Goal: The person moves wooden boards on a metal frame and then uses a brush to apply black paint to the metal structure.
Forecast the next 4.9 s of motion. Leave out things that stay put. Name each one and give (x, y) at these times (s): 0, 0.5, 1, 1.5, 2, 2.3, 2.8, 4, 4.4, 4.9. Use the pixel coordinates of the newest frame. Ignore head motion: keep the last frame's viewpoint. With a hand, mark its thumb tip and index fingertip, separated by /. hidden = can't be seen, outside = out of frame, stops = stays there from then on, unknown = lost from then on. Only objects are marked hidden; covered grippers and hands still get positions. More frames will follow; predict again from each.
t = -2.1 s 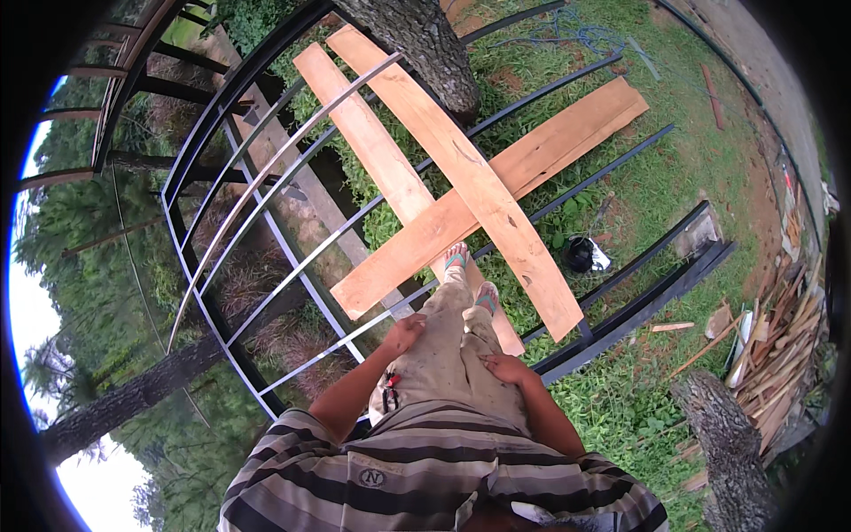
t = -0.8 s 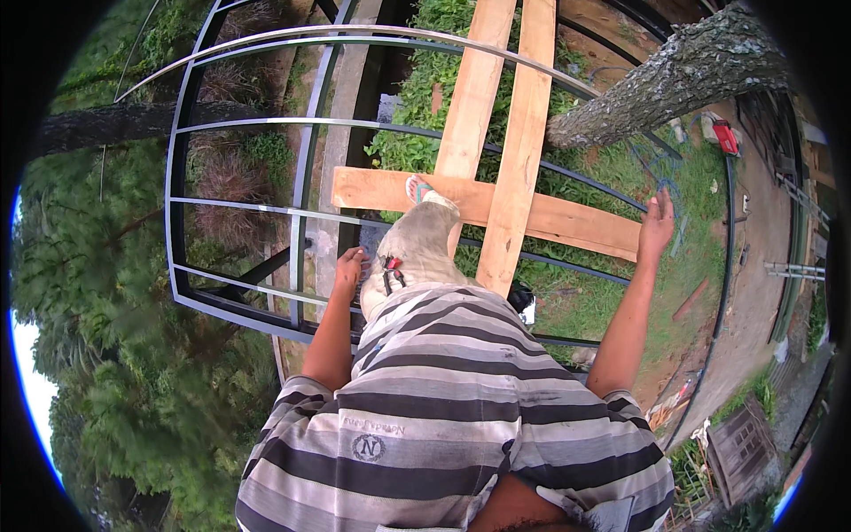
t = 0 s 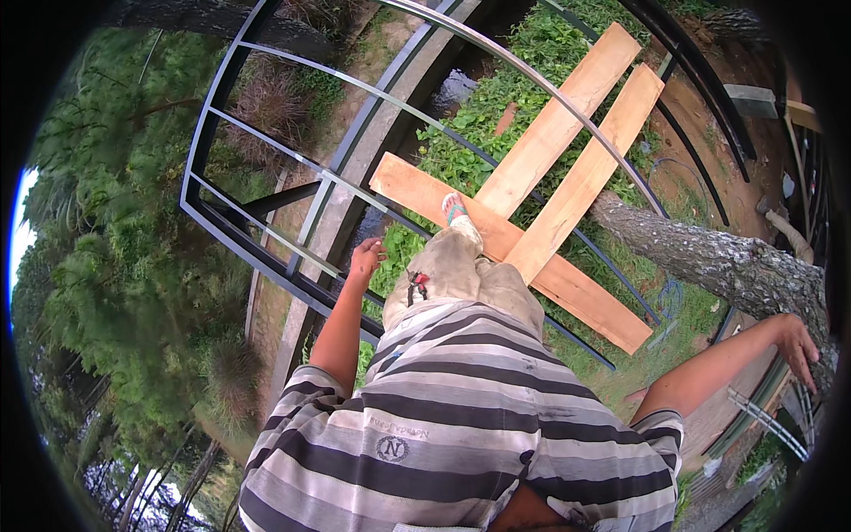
left hand: (379, 241)/(381, 238) (397, 251)/(399, 247) (403, 336)/(392, 339) (427, 413)/(453, 395) (427, 419)/(448, 404) (438, 440)/(453, 420) (445, 441)/(458, 424) (462, 447)/(466, 430) (446, 451)/(458, 431) (426, 453)/(447, 438)
right hand: (816, 353)/(812, 388) (818, 347)/(813, 382) (820, 345)/(815, 382) (820, 340)/(816, 376) (820, 347)/(816, 382) (819, 348)/(815, 384) (817, 343)/(814, 381) (819, 341)/(815, 378) (785, 294)/(807, 328) (503, 315)/(493, 303)

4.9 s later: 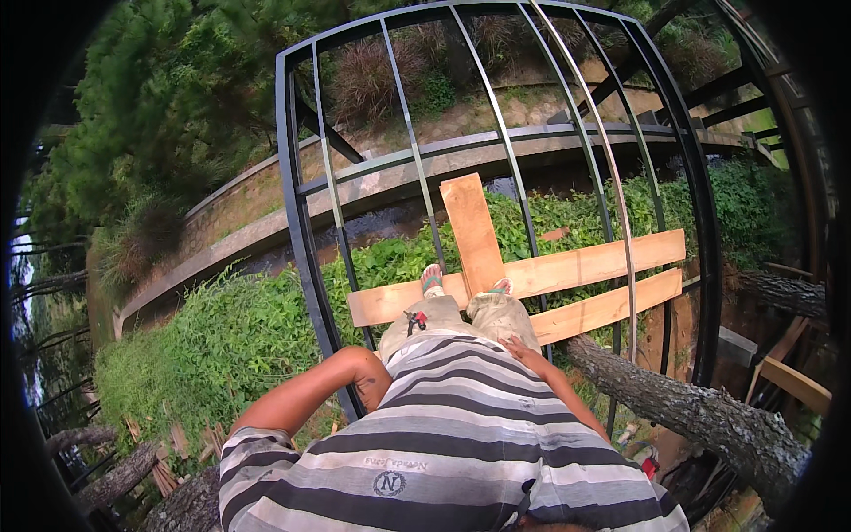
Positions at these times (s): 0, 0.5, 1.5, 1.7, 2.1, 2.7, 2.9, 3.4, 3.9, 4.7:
left hand: (378, 426)/(400, 426) (365, 418)/(380, 413) (347, 385)/(346, 374) (341, 380)/(338, 368) (340, 374)/(340, 369) (338, 375)/(357, 378) (334, 370)/(354, 372) (335, 372)/(356, 374) (340, 373)/(357, 375) (343, 379)/(348, 374)
right hand: (512, 352)/(504, 339) (502, 347)/(495, 339) (507, 329)/(514, 325) (524, 339)/(530, 335) (522, 348)/(527, 346) (523, 345)/(527, 343) (523, 346)/(526, 344) (522, 348)/(526, 346) (523, 346)/(526, 344) (523, 342)/(527, 339)

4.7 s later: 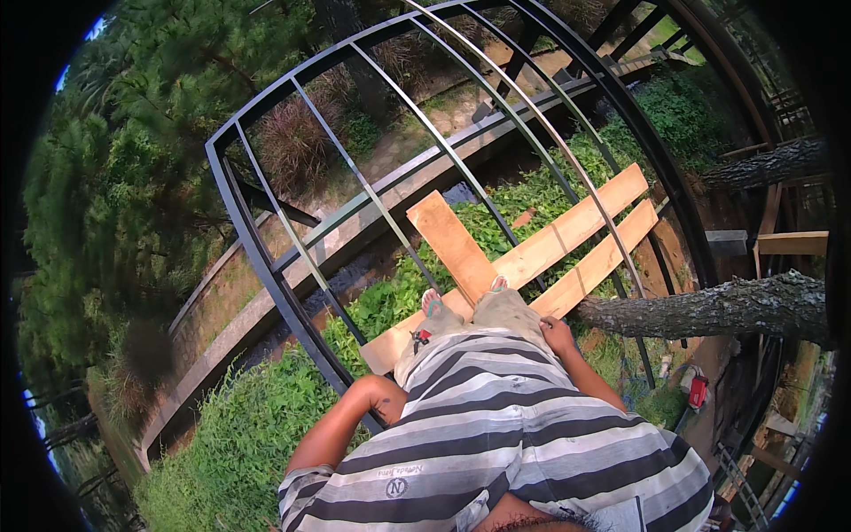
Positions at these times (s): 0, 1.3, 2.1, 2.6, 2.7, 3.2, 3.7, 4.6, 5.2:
long wooden board with dark knots: (597, 263) (597, 263) (597, 263) (597, 263) (597, 263) (597, 263) (597, 263) (510, 333) (531, 318)
left hand: (397, 429)/(399, 423) (458, 468)/(459, 464) (461, 475)/(465, 465) (390, 469)/(399, 465) (375, 467)/(387, 461) (350, 465)/(361, 460) (357, 400)/(359, 391) (450, 306)/(441, 308) (487, 302)/(479, 305)
right hand: (541, 323)/(543, 319) (518, 289)/(517, 286) (504, 284)/(504, 281) (503, 308)/(504, 306) (501, 316)/(502, 314) (505, 343)/(506, 343) (508, 359)/(504, 361) (508, 350)/(507, 361) (512, 357)/(501, 369)

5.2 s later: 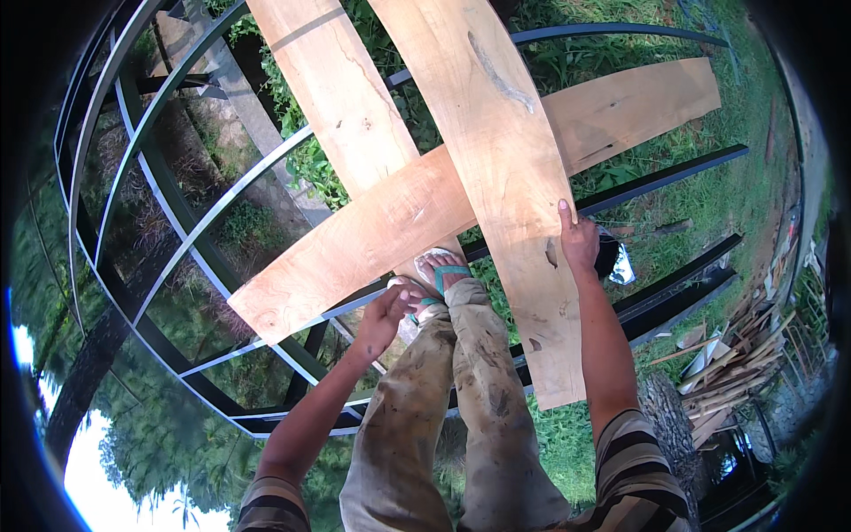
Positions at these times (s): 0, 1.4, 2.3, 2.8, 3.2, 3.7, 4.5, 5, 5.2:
long wooden board with dark knots: (485, 120) (267, 218) (237, 163) (231, 223) (238, 329) (239, 349) (266, 357) stops
left hand: (409, 286)/(417, 283) (294, 273)/(319, 250) (483, 414)/(538, 400) (450, 455)/(461, 441) (369, 451)/(382, 441) (351, 424)/(358, 416) (459, 385)/(462, 378) (527, 367)/(530, 354) (534, 332)/(532, 314)
right hand: (563, 202)/(575, 217) (578, 324)/(585, 331) (213, 104)/(290, 92) (211, 183)/(259, 181) (363, 413)/(375, 391) (328, 424)/(333, 401) (675, 251)/(687, 210) (350, 367)/(395, 334) (361, 433)/(379, 388)

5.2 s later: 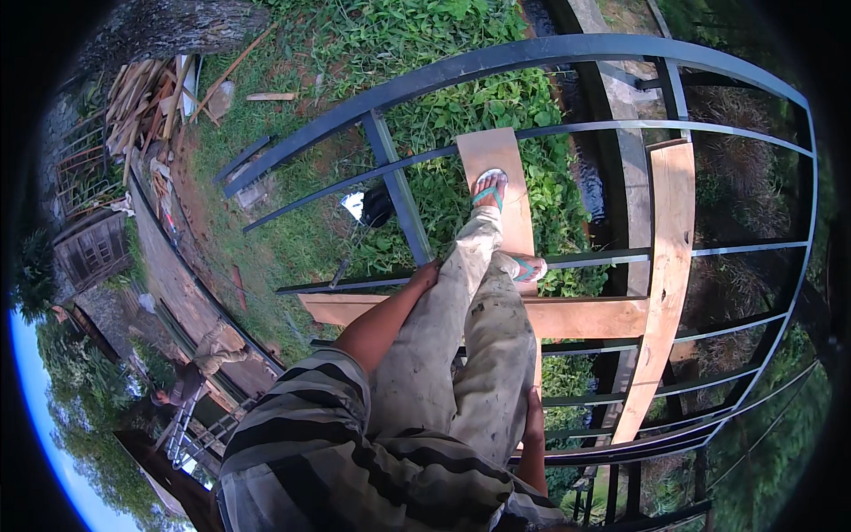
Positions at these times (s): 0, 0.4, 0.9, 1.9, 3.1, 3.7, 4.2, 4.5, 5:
long-handled black paint roller: (340, 271) (340, 271) (340, 271) (340, 271) (358, 250) (353, 244) (356, 242) (348, 252) (345, 246)
left hand: (445, 263)/(447, 262) (457, 287)/(460, 295) (460, 321)/(463, 320) (427, 287)/(426, 282) (365, 259)/(363, 262) (358, 257)/(354, 257) (357, 257)/(354, 255) (349, 268)/(346, 262) (344, 261)/(341, 255)
right hand: (535, 388)/(521, 381) (514, 354)/(531, 325) (504, 349)/(510, 333) (494, 295)/(515, 288) (487, 316)/(500, 314) (476, 333)/(487, 330) (461, 334)/(471, 331) stops

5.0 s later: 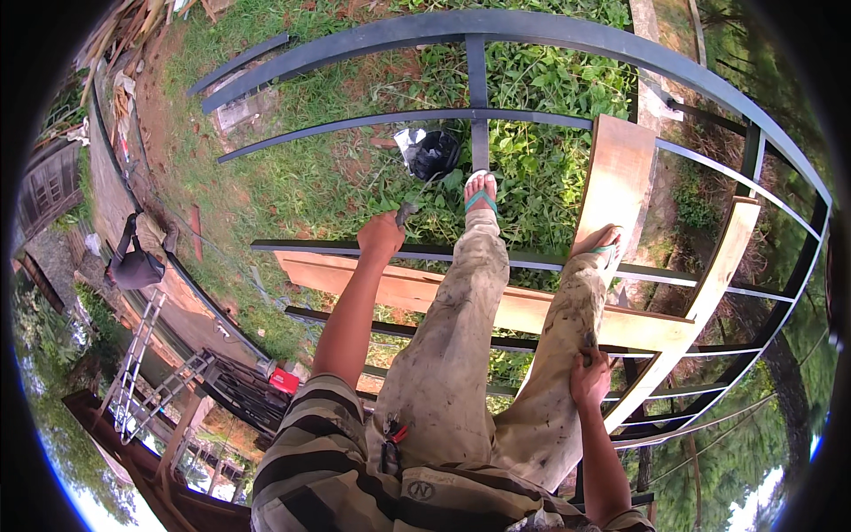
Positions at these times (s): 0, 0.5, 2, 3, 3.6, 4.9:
long-handled black paint roller: (408, 209) (407, 200) (698, 422) (721, 473) (751, 470) (770, 451)
left hand: (399, 230)/(391, 219) (398, 220)/(389, 208) (565, 465)/(554, 435) (780, 393)/(774, 338) (660, 157)/(610, 166) (744, 207)/(703, 184)
right hand: (580, 358)/(585, 353) (581, 356)/(585, 351) (623, 438)/(635, 395) (703, 473)/(703, 463) (732, 472)/(733, 463) (756, 449)/(753, 443)

